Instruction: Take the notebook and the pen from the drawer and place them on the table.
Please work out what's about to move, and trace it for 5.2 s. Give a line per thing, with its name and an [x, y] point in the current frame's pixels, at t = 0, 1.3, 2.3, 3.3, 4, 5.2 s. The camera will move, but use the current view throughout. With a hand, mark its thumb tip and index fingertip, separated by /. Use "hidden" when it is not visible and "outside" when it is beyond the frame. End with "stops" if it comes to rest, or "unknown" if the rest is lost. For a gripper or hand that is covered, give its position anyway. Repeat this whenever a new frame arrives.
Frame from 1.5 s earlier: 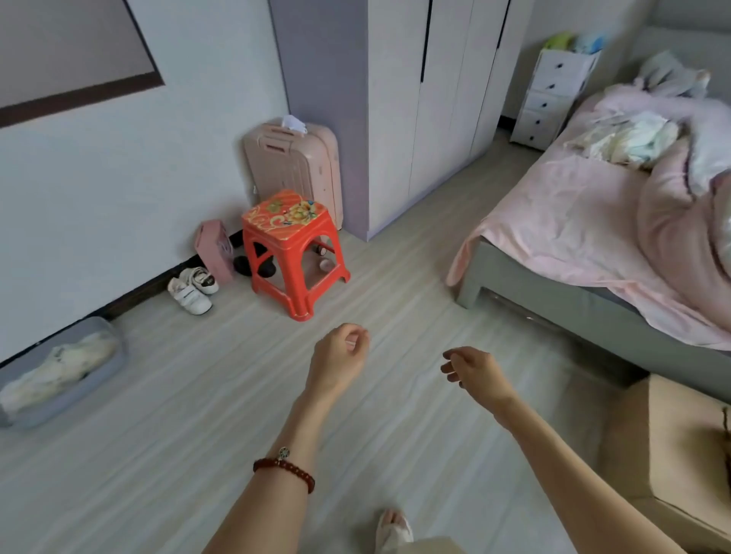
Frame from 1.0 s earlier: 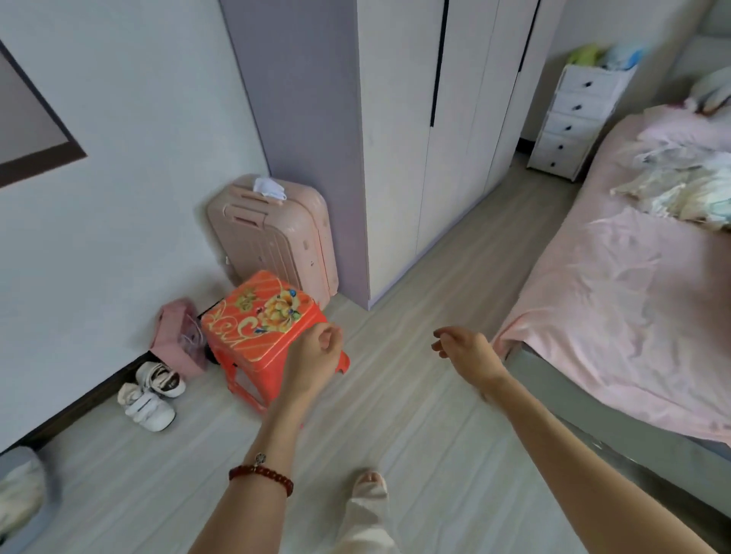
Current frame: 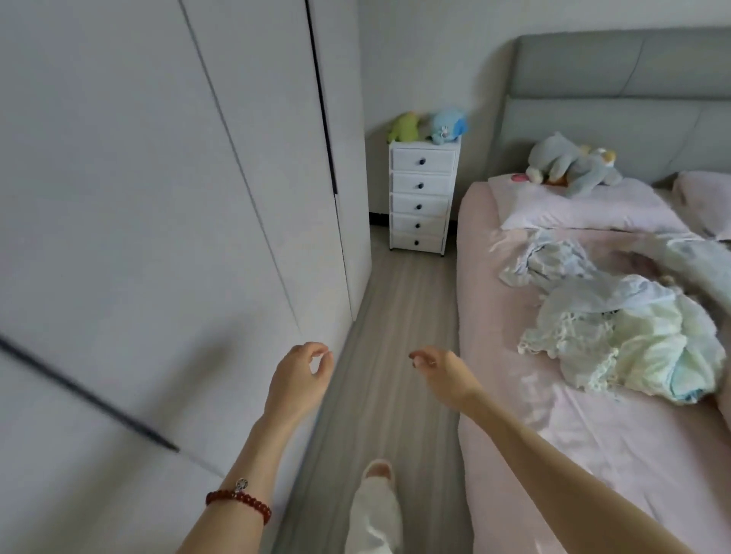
purple patterned notebook: hidden hidden [413, 158] [412, 170] [418, 139] [386, 128]
black pen: hidden hidden [435, 157] [430, 168] [423, 138] [385, 134]
left hand: [328, 353]/[330, 350] [426, 143]/[421, 142] [422, 170]/[417, 173] [411, 178]/[400, 167] [419, 141]/[418, 143] [385, 139]/[380, 137]
right hand: [418, 356]/[409, 355] [451, 140]/[451, 137] [443, 165]/[439, 162] [431, 175]/[433, 177] [427, 145]/[424, 146] [431, 177]/[420, 175]

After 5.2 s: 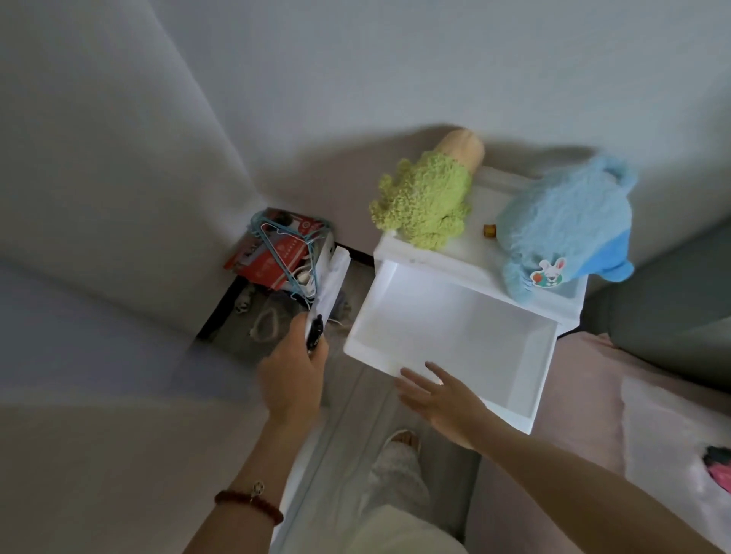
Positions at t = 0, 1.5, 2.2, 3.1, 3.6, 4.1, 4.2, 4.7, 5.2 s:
purple patterned notebook: [329, 291] outside hidden hidden hidden hidden hidden hidden hidden
black pen: [314, 337] outside hidden hidden hidden hidden hidden hidden hidden
left hand: [321, 334]/[308, 316] outside unknown
right hand: [452, 438]/[421, 410] outside unknown

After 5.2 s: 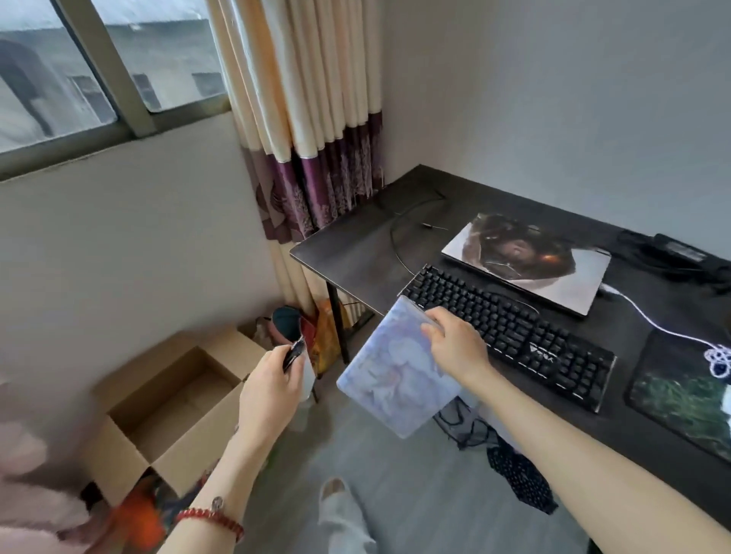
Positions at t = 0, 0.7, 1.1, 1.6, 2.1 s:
purple patterned notebook: [400, 369] [342, 254] [346, 237] stops
black pen: [286, 364] [306, 228] [331, 226] [370, 240] [366, 255]
left hand: [299, 355]/[296, 351] [313, 225]/[309, 230] [328, 228]/[331, 219] [351, 234]/[354, 221] [347, 261]/[360, 234]
right hand: [425, 322]/[424, 320] [362, 221]/[358, 227] [362, 211]/[359, 213] [385, 223]/[383, 227] [370, 246]/[382, 246]

